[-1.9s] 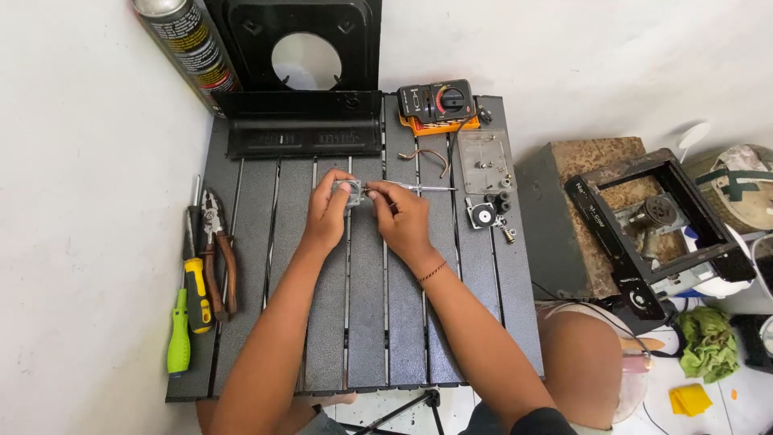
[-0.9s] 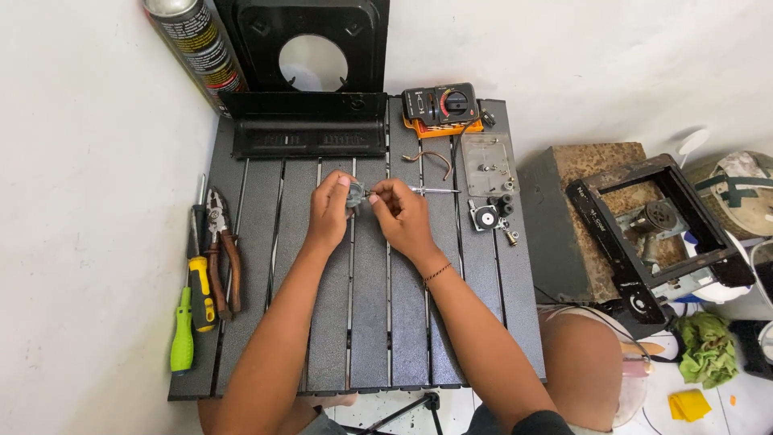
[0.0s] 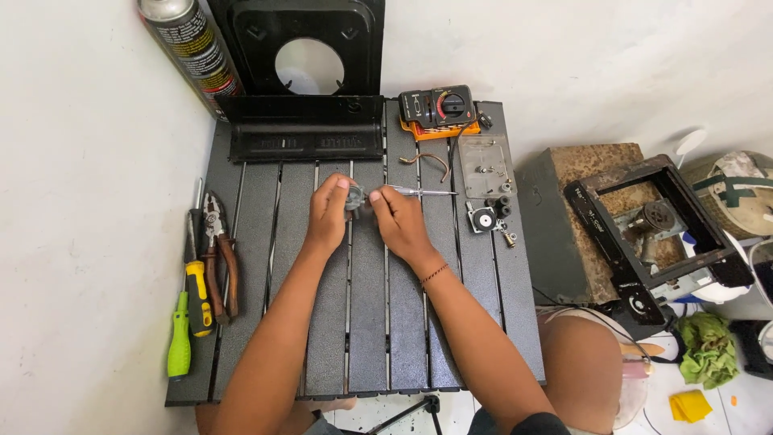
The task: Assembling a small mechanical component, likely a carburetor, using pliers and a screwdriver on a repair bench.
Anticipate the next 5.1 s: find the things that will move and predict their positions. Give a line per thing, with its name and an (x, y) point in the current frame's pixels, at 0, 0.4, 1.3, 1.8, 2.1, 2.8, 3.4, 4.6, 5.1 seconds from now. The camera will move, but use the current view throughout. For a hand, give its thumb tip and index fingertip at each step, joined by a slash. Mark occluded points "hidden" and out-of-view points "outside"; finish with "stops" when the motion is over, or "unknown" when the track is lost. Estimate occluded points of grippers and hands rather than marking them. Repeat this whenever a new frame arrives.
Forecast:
grey metal valve body: (354, 197) (354, 195) (359, 202) (348, 193) (352, 189) (337, 179) (317, 179) (334, 183) (337, 177)
brown-handled pliers: (217, 245) (217, 245) (217, 245) (217, 245) (215, 247) (281, 214) (389, 192) (381, 199) (392, 194)
left hand: (345, 181)/(359, 192) (345, 180)/(359, 192) (362, 198)/(367, 194) (371, 207)/(358, 178) (370, 200)/(363, 173) (347, 179)/(343, 161) (318, 179)/(315, 161) (360, 199)/(332, 162) (333, 176)/(351, 188)
right hand: (373, 194)/(372, 209) (373, 195)/(370, 201) (379, 195)/(380, 217) (334, 208)/(334, 206) (218, 265)/(238, 271) (256, 251)/(241, 229) (389, 216)/(387, 207) (381, 218)/(383, 223) (392, 207)/(392, 210)

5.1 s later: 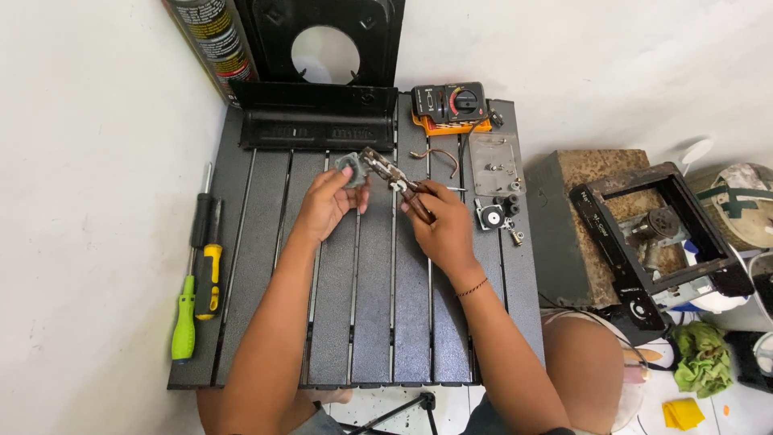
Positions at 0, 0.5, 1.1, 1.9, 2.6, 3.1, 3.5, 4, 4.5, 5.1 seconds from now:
grey metal valve body: (351, 168) (343, 164) (340, 159) (341, 165) (357, 176) (358, 173) (329, 174) (341, 165) (326, 161) (355, 176)
brown-handled pliers: (405, 188) (396, 189) (399, 194) (403, 194) (409, 192) (411, 190) (389, 196) (406, 191) (386, 270) (376, 279)
left hand: (347, 166)/(364, 180) (360, 175)/(353, 160) (354, 178)/(342, 146) (356, 182)/(345, 153) (361, 190)/(360, 157) (362, 183)/(360, 154) (318, 164)/(339, 157) (340, 176)/(340, 145) (342, 165)/(323, 145) (360, 186)/(363, 158)
right hand: (404, 201)/(405, 204) (396, 207)/(398, 210) (399, 213)/(403, 221) (404, 208)/(405, 216) (413, 204)/(419, 219) (417, 204)/(422, 216) (390, 211)/(403, 224) (405, 203)/(410, 220) (393, 284)/(416, 270) (396, 296)/(404, 276)

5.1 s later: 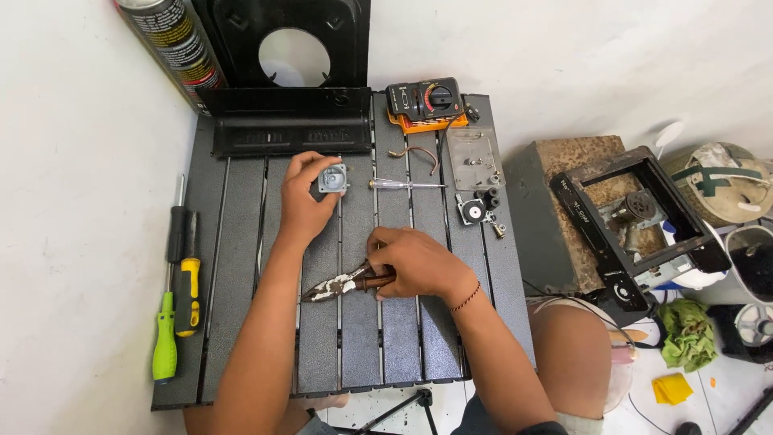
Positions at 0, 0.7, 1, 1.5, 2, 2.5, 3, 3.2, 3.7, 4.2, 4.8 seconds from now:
brown-handled pliers: (359, 283) (362, 285) (372, 314) stops
black rubber diaphragm with silver centre: (473, 211) (473, 211) (473, 211) (473, 213) (476, 214) (478, 213) (478, 218) (474, 235) (419, 239) (411, 230) (412, 228)
left hand: (337, 189)/(338, 161) (343, 177)/(319, 146) (336, 170)/(328, 157) (408, 224)/(407, 227) (408, 230)/(410, 234) (407, 230)/(410, 231) (405, 229)/(409, 230) (405, 230)/(409, 230) (421, 245)/(427, 228) (411, 231)/(418, 223) (409, 232)/(416, 223)
right hand: (380, 299)/(386, 278) (369, 316)/(360, 273) (384, 325)/(367, 305) (481, 231)/(475, 199) (477, 230)/(473, 206) (479, 227)/(479, 202) (481, 232)/(479, 210) (476, 248)/(474, 227) (421, 252)/(415, 227) (482, 212)/(477, 202) (475, 199)/(470, 193)

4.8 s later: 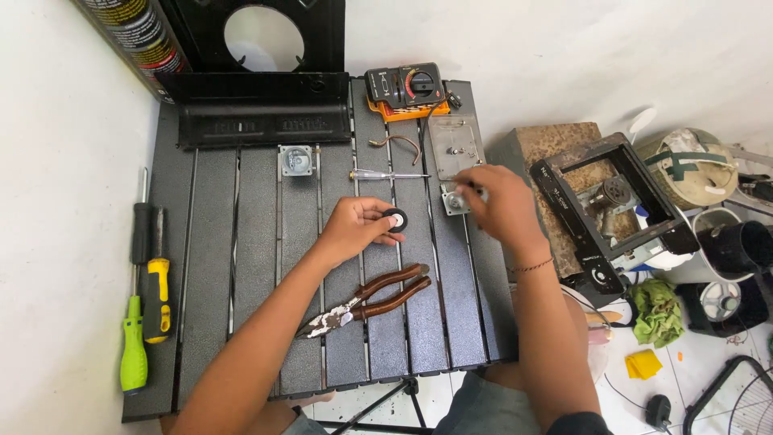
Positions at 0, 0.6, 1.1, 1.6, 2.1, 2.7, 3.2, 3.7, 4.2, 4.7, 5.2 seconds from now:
black rubber diaphragm with silver centre: (395, 220) (395, 220) (395, 218) (394, 218) (395, 218) (395, 218) (395, 217) (390, 208) (388, 202) stops
left hand: (392, 224)/(399, 214) (394, 224)/(401, 215) (391, 221)/(399, 211) (392, 222)/(400, 212) (393, 222)/(401, 211) (392, 221)/(401, 212) (392, 221)/(400, 206) (389, 205)/(389, 191) (385, 207)/(389, 192) (384, 203)/(384, 190) (382, 203)/(381, 191)
right hand: (458, 189)/(453, 182) (455, 167)/(451, 162) (464, 205)/(462, 200) (459, 204)/(458, 204) (461, 205)/(458, 203) (455, 199)/(455, 199) (447, 183)/(439, 178) (398, 203)/(396, 199) (395, 201)/(394, 193) (395, 199)/(393, 194) (397, 201)/(397, 199)

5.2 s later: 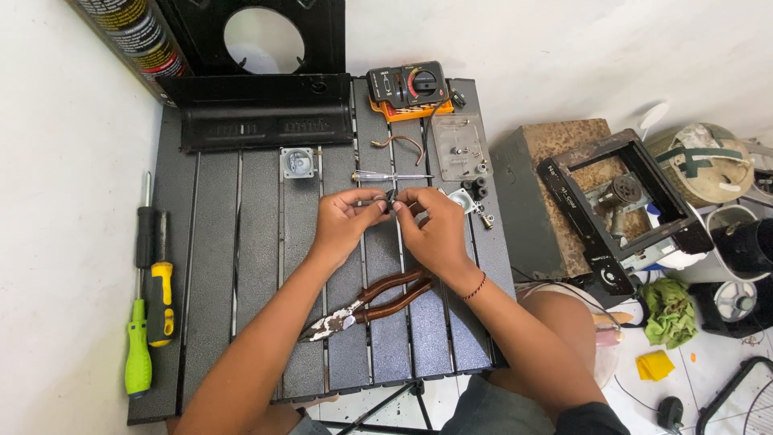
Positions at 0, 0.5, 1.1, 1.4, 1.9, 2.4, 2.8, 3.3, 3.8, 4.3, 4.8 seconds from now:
left hand: (384, 204)/(383, 192) (381, 202)/(383, 192) (385, 204)/(388, 194) (388, 208)/(392, 201) (384, 202)/(382, 190) (382, 203)/(388, 195) (383, 206)/(385, 195) (390, 209)/(383, 196) (391, 218)/(385, 202) (387, 209)/(389, 192) (381, 211)/(382, 200)
right hand: (399, 202)/(399, 200) (399, 202)/(398, 200) (397, 204)/(398, 201) (398, 210)/(398, 212) (397, 203)/(395, 202) (401, 202)/(400, 200) (400, 202)/(397, 201) (395, 204)/(392, 201) (391, 210)/(387, 211) (392, 206)/(391, 202) (394, 208)/(392, 200)

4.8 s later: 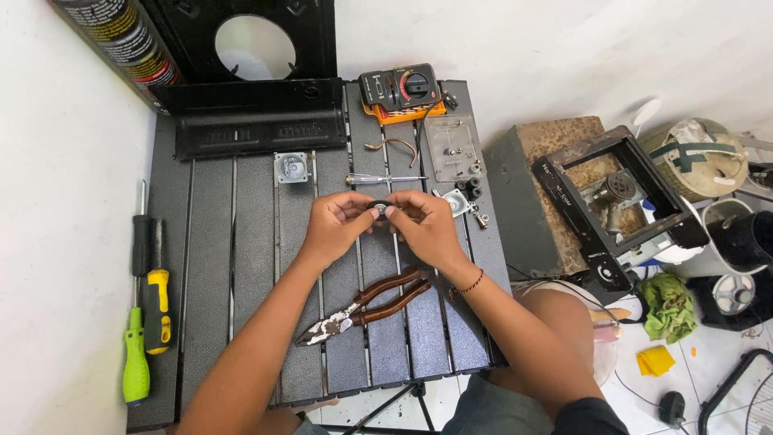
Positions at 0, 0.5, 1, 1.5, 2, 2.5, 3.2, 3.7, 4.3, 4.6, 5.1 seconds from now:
right hand: (388, 210)/(386, 202) (386, 210)/(388, 202) (428, 195)/(425, 188) (458, 205)/(454, 204) (455, 208)/(456, 205) (396, 215)/(396, 212) (386, 208)/(383, 205) stops

